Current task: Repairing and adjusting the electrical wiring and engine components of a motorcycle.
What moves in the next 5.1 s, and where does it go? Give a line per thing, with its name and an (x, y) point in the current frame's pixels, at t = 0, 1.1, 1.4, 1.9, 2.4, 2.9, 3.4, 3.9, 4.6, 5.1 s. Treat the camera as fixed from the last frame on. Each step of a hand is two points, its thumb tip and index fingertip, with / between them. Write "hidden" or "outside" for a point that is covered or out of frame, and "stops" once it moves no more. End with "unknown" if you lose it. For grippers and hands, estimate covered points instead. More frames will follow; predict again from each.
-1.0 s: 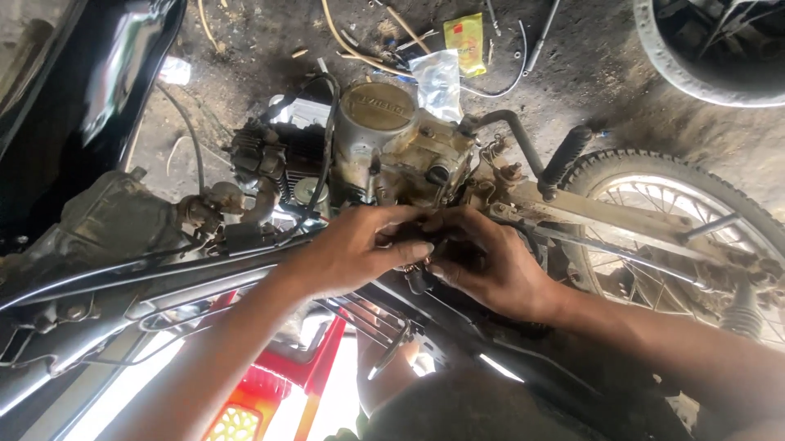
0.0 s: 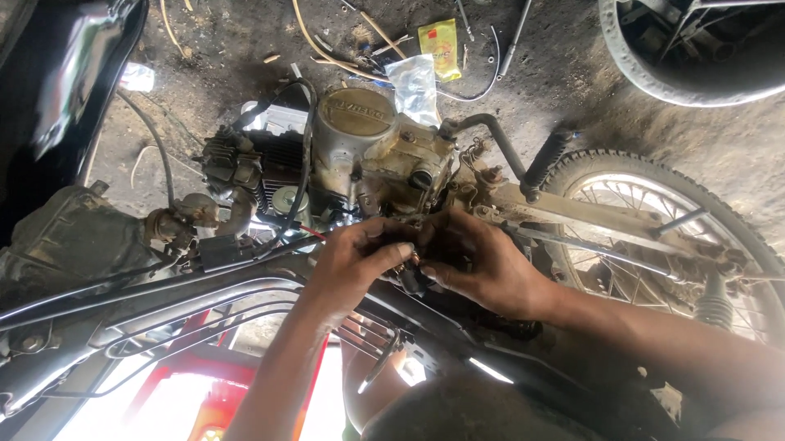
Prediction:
long metal socket wrench: (515, 37) (515, 37) (515, 37) (515, 37) (515, 37) (515, 37) (515, 37) (515, 37) (533, 8) (532, 17)
bundle of electrical wires with terminals: (413, 261) (418, 256) (419, 252) (410, 244) (406, 246) (406, 250) (402, 255) (415, 254) stops
left hand: (407, 254)/(411, 241) (409, 247)/(419, 244) (410, 246)/(420, 244) (402, 235)/(414, 237) (397, 237)/(409, 241) (398, 238)/(411, 233) (400, 247)/(416, 235) (408, 247)/(419, 245) stops
right hand: (423, 279)/(421, 243) (518, 140)/(545, 155) (519, 37)/(516, 46) (487, 47)/(491, 56) (494, 16)/(497, 15) (421, 266)/(411, 253) (414, 258)/(404, 245) (569, 23)/(556, 51) (517, 49)/(526, 50) (503, 80)/(504, 71)

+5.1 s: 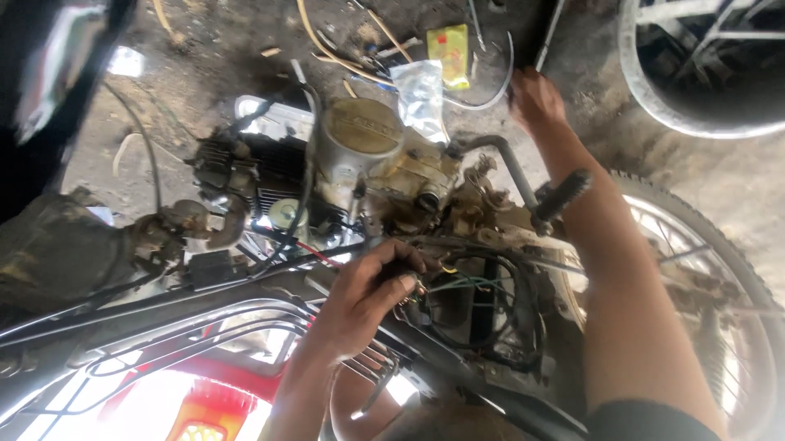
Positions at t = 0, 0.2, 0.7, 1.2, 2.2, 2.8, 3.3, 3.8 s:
right hand: (511, 90)/(513, 81) (558, 67)/(547, 69) (438, 313)/(442, 313) (428, 316)/(419, 315) (434, 311)/(431, 307) (431, 309)/(430, 308) (440, 312)/(431, 311) (434, 314)/(422, 313)

